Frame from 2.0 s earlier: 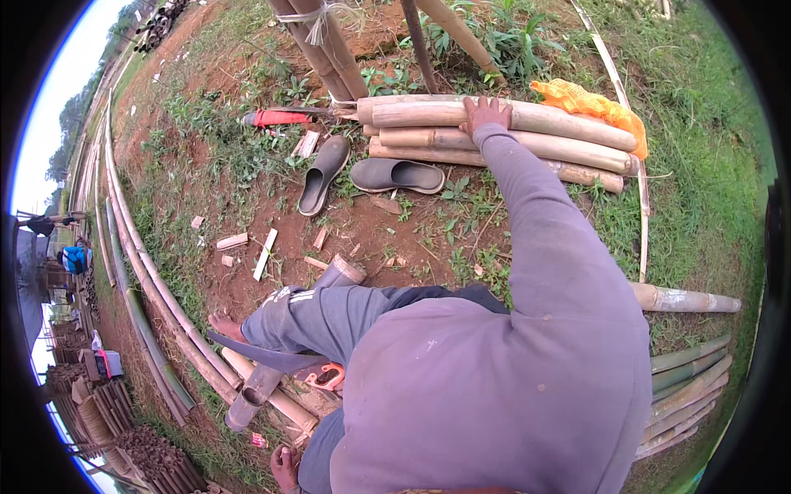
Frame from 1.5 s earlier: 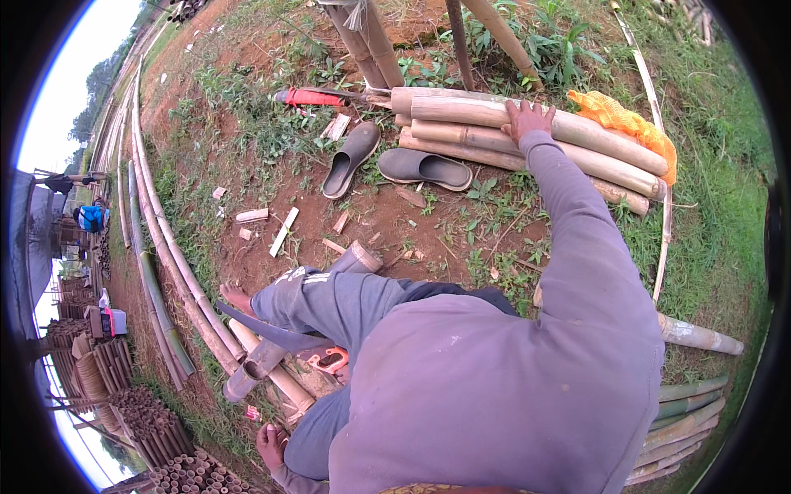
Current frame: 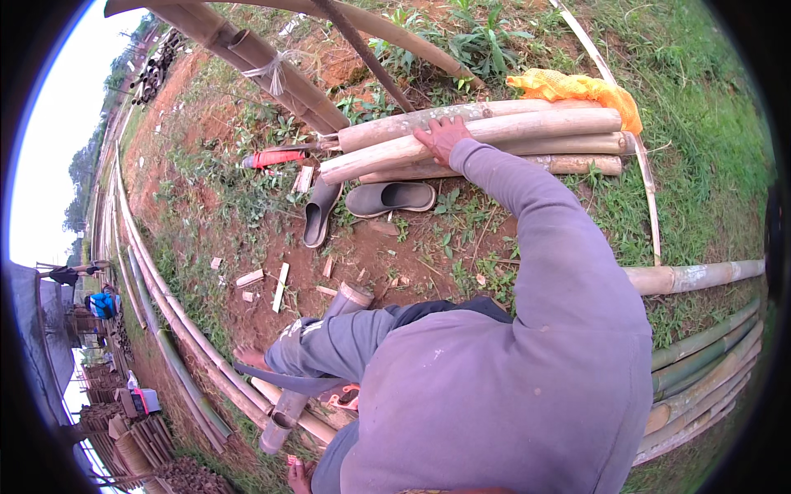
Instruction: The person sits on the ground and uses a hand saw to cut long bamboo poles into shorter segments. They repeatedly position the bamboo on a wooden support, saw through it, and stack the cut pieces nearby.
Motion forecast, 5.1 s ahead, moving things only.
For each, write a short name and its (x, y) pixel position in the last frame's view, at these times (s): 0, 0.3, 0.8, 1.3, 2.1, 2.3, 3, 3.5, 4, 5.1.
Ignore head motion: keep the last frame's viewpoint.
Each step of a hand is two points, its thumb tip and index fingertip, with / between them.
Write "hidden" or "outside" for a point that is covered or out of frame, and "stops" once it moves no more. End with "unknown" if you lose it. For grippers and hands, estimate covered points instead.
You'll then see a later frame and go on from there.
short pale bamboo segment: (472, 133) (492, 129) (494, 121) (497, 122) (492, 117) (495, 121) (493, 122) (493, 123) (491, 116) (389, 139)
left hand: (294, 454)/(299, 454) (294, 455)/(300, 456) (293, 457)/(299, 459) (293, 467)/(301, 466) (296, 469)/(302, 468) (294, 465)/(301, 466) (291, 464)/(299, 464) (289, 462)/(297, 463) (295, 474)/(302, 473) (312, 483)/(310, 481)
right hand: (437, 150)/(420, 130) (454, 141)/(437, 115) (465, 142)/(444, 114) (468, 143)/(450, 111) (469, 143)/(451, 108) (465, 144)/(448, 109) (461, 133)/(446, 114) (468, 138)/(453, 115) (467, 143)/(453, 111) (364, 319)/(342, 310)

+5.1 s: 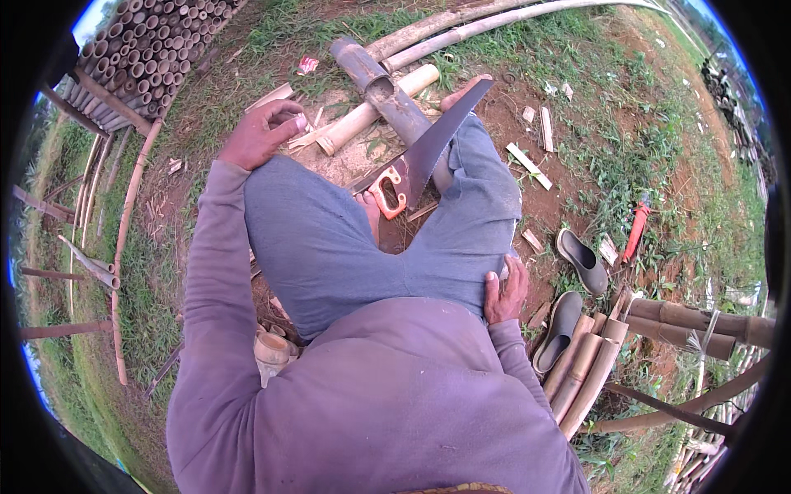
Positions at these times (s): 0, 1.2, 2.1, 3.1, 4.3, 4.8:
hand saw with orange handle: (421, 156) (421, 156) (421, 164) (465, 144) (477, 151) (469, 159)
long pale bamboo pole: (507, 17) (507, 17) (474, 39) (465, 34) (484, 41) (477, 32)
left hand: (300, 124)/(300, 114) (254, 160)/(286, 163) (402, 58)/(394, 63) (374, 50)/(372, 60) (406, 81)/(398, 68) (368, 90)/(362, 70)
right hand: (487, 279)/(506, 261) (436, 218)/(452, 203) (422, 215)/(420, 222) (474, 185)/(467, 192) (489, 182)/(481, 185) (498, 184)/(495, 191)

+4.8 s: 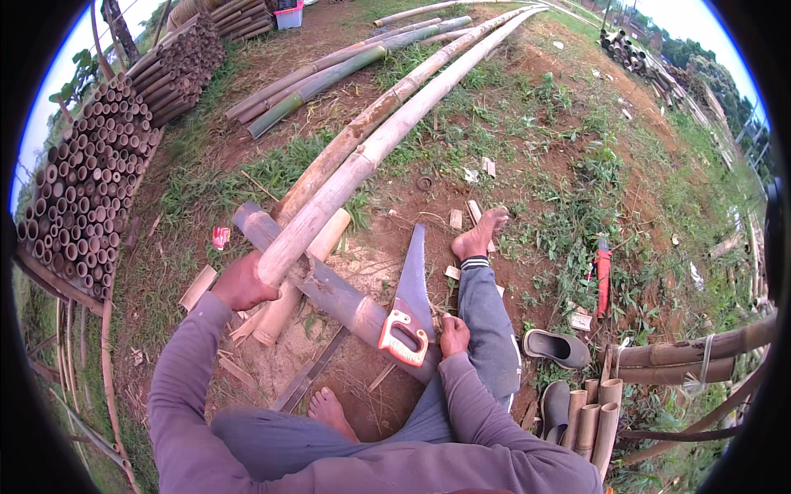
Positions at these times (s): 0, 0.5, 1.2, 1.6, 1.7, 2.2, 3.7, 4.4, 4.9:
hand saw with orange handle: (410, 303) (433, 291) (446, 292) (448, 288) (445, 289) (459, 280) (467, 265) stops
long pale bamboo pole: (377, 146) (322, 282) (384, 267) (318, 250) (305, 255) (275, 318) stops
thin split bamboo measuring strip: (297, 380) (297, 380) (297, 380) (297, 380) (297, 380) (297, 380) (226, 445) (211, 449) (207, 450)
left hand: (278, 296)/(267, 263) outside/(171, 479) (324, 366)/(317, 333) (227, 397)/(214, 366) (202, 424)/(188, 398) (214, 445)/(199, 441) (257, 418)/(245, 413) (237, 418)/(226, 413) (233, 420)/(220, 416)
right hand: (448, 314)/(448, 317) (461, 306)/(460, 312) (458, 316)/(463, 315) (458, 313)/(465, 314) (455, 312)/(461, 312) (453, 312)/(460, 310) (321, 331)/(313, 320) (295, 338)/(279, 322) (282, 341)/(266, 324)

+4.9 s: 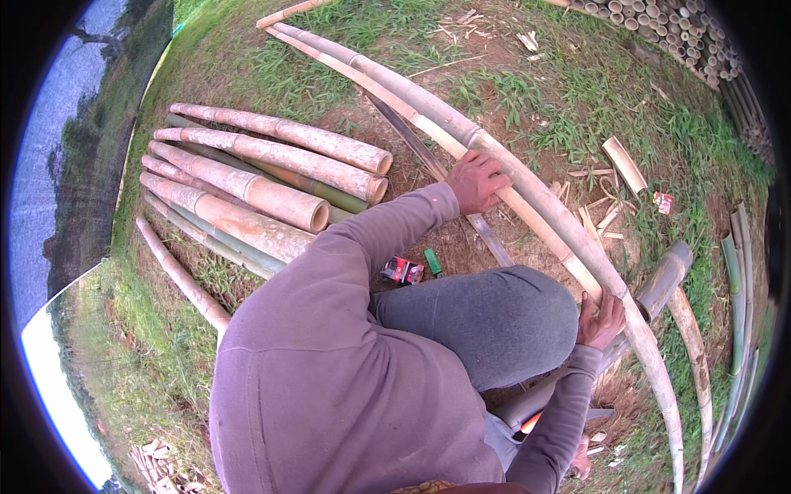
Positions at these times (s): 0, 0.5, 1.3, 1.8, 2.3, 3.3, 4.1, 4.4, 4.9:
hand saw with orange handle: (548, 419) (548, 419) (550, 401) (579, 345) (563, 308) (566, 309) (582, 320) (564, 348) (571, 347)
long pale bamboo pole: (581, 243) (581, 243) (581, 243) (581, 243) (581, 243) (581, 243) (614, 287) stops
thin split bamboo measuring strip: (447, 141) (553, 211) (541, 220) (537, 216) (537, 216) (549, 218) (471, 195) stops
left hand: (499, 199)/(507, 185) (504, 217)/(517, 196) (502, 199)/(521, 188) (499, 194)/(517, 183) (499, 195)/(516, 182) (506, 194)/(524, 182) (581, 265)/(603, 248) stops
right hand: (587, 298)/(606, 286) (581, 300)/(600, 290) (536, 402)/(548, 415) (560, 414)/(562, 418) (551, 384)/(555, 388) (552, 379)/(551, 385) (572, 388)/(588, 385) (557, 408)/(574, 404) (561, 400)/(579, 398)

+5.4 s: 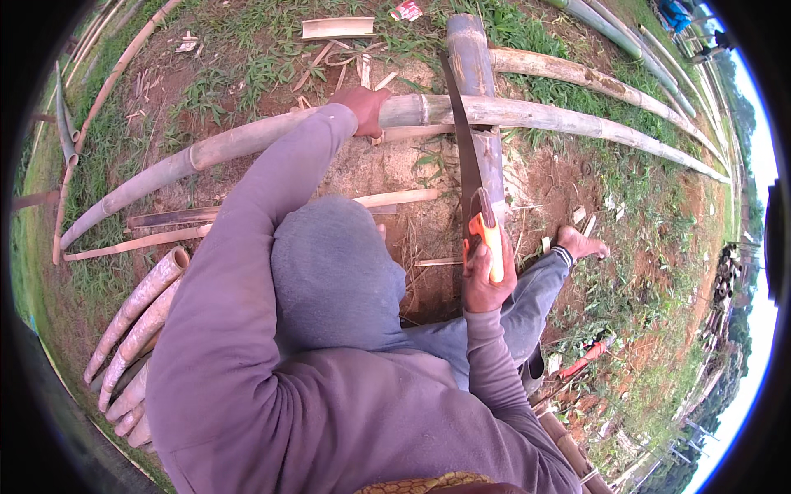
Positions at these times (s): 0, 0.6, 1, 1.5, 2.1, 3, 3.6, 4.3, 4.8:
hand saw with orange handle: (471, 173) (468, 127) (472, 163) (466, 120) (466, 130) (469, 140) (468, 138) (463, 104) (466, 102)
left hand: (375, 134)/(384, 100) (366, 127)/(370, 88) (353, 134)/(350, 107) stops
right hand: (481, 245)/(496, 224) (485, 180)/(495, 165) (488, 228)/(503, 208) (482, 184)/(494, 168) (484, 190)/(494, 174) (482, 197)/(491, 181) (485, 188)/(495, 173) (479, 153)/(488, 140) (481, 147)/(488, 135)

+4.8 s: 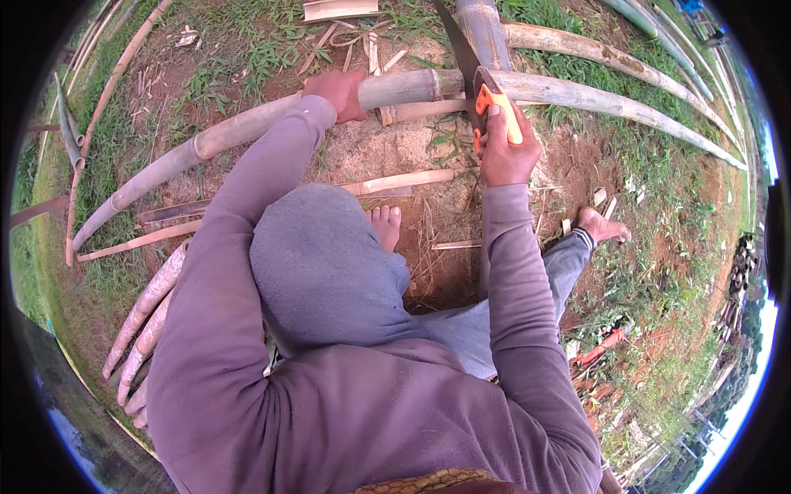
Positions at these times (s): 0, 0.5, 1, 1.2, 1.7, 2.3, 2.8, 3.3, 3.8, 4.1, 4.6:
hand saw with orange handle: (473, 74) (478, 106) (482, 143) (471, 80) (470, 73) (472, 82) (468, 75) (473, 79) (473, 103) (483, 184) (475, 144)
right hand: (492, 121)/(500, 108) (500, 165)/(508, 150) (503, 200)/(512, 180) (487, 134)/(497, 121) (488, 119)/(495, 109) (488, 134)/(495, 123) (487, 122)/(494, 113) (489, 140)/(497, 127) (494, 161)/(503, 147) (498, 243)/(512, 222) (487, 212)/(497, 200)

